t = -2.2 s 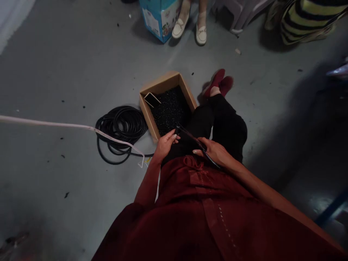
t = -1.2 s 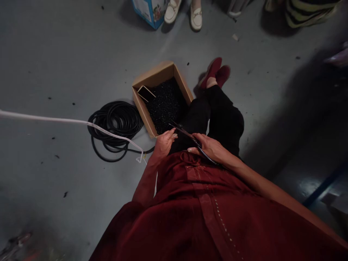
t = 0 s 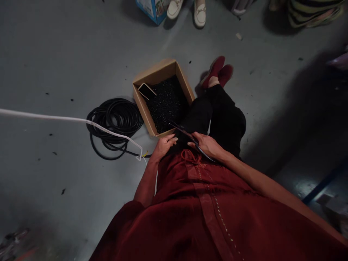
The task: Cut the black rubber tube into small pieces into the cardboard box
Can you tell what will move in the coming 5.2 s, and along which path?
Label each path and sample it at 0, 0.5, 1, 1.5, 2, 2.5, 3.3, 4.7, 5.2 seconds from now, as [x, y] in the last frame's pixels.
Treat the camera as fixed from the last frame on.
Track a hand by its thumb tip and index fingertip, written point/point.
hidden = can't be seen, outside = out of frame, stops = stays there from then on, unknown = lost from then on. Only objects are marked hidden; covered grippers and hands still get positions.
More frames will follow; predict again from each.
left hand: [176, 138]/[178, 138] [173, 133]/[174, 136] [170, 132]/[173, 134] [171, 131]/[174, 127] [174, 134]/[175, 126] [176, 135]/[178, 130] [174, 137]/[177, 130] [172, 133]/[173, 127] [177, 134]/[178, 128]
right hand: [189, 143]/[192, 141] [184, 138]/[188, 136] [186, 137]/[192, 136] [191, 146]/[192, 139] [190, 146]/[192, 138] [188, 146]/[191, 137] [186, 142]/[190, 140] [193, 144]/[195, 140] [193, 150]/[195, 140]

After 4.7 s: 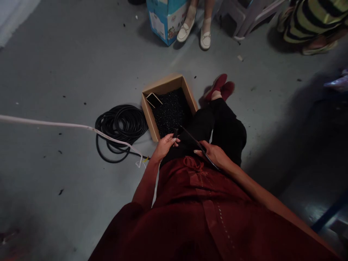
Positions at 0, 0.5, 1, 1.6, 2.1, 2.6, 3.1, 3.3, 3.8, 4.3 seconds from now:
large dark scissors: [197, 143] [199, 146] [197, 145] [197, 147] [197, 146] [196, 145] [194, 145] [195, 145] [190, 142] [193, 143]
left hand: [176, 139]/[177, 134] [181, 140]/[181, 135] [181, 142]/[183, 137] [180, 141]/[183, 137] [181, 142]/[184, 137] [182, 143]/[184, 141] [180, 143]/[182, 140] [178, 145]/[180, 141] [175, 144]/[177, 143] [173, 143]/[176, 141]
right hand: [195, 151]/[197, 147] [195, 156]/[197, 148] [194, 156]/[196, 146] [194, 158]/[196, 148] [194, 157]/[196, 147] [193, 157]/[195, 146] [192, 151]/[194, 148] [192, 150]/[195, 148] [189, 147]/[192, 145] [191, 147]/[195, 147]

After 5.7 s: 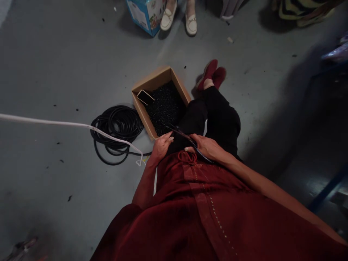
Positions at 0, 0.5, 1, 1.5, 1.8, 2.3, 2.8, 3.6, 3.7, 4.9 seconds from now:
left hand: [172, 137]/[174, 132] [172, 138]/[175, 133] [173, 138]/[175, 133] [173, 139]/[175, 134] [172, 138]/[174, 133] [171, 138]/[173, 134] [169, 137]/[171, 132] [172, 137]/[175, 133] [172, 137]/[175, 133] [174, 139]/[177, 138]

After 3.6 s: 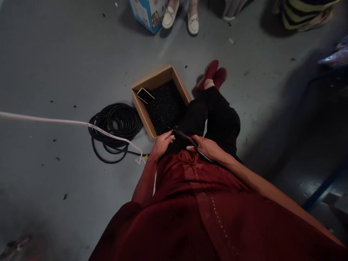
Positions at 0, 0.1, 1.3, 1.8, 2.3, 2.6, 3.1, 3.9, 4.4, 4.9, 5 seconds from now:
left hand: [173, 136]/[175, 132] [173, 136]/[175, 132] [175, 138]/[178, 138] [175, 139]/[179, 136] [171, 139]/[174, 139] [171, 139]/[174, 140] [170, 139]/[173, 141] [171, 136]/[173, 130] [173, 138]/[175, 132] stops

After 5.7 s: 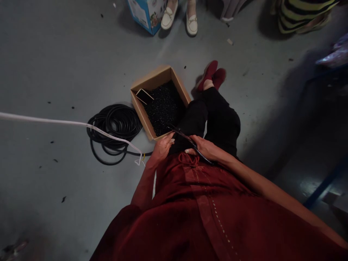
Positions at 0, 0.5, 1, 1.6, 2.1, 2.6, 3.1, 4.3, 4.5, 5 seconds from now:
large dark scissors: [190, 140] [189, 140] [189, 139] [185, 139] [184, 138] [186, 137] [195, 137] [196, 141] stops
right hand: [186, 150]/[188, 142] [186, 150]/[188, 141] [185, 146]/[189, 144] [181, 143]/[187, 142] [181, 143]/[187, 141] [182, 142]/[189, 141] [192, 143]/[193, 140] [193, 147]/[195, 143] stops

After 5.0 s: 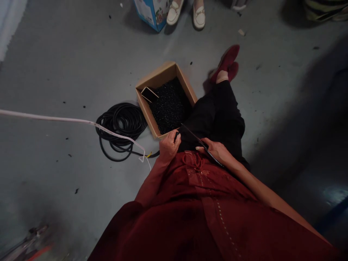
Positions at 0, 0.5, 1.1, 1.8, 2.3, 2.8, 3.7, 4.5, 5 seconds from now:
large dark scissors: [200, 141] [202, 140] [198, 125] [197, 124] [195, 128] [193, 140] [189, 142] [188, 142] [186, 140]
coiled black rubber tube: [123, 128] [122, 129] [115, 131] [104, 144] [96, 157] [105, 155] [110, 148] [115, 146] [115, 144]
left hand: [179, 135]/[179, 132] [177, 132]/[173, 122] [190, 141]/[186, 126] [184, 143]/[187, 145] [182, 149]/[184, 146] [173, 143]/[174, 135] [168, 139]/[169, 131] [171, 139]/[172, 130] [170, 137]/[172, 130]
right hand: [196, 148]/[199, 143] [198, 145]/[199, 140] [190, 136]/[192, 128] [192, 133]/[190, 123] [188, 140]/[188, 129] [190, 147]/[188, 137] [186, 153]/[187, 141] [183, 149]/[185, 143] [183, 145]/[187, 145]

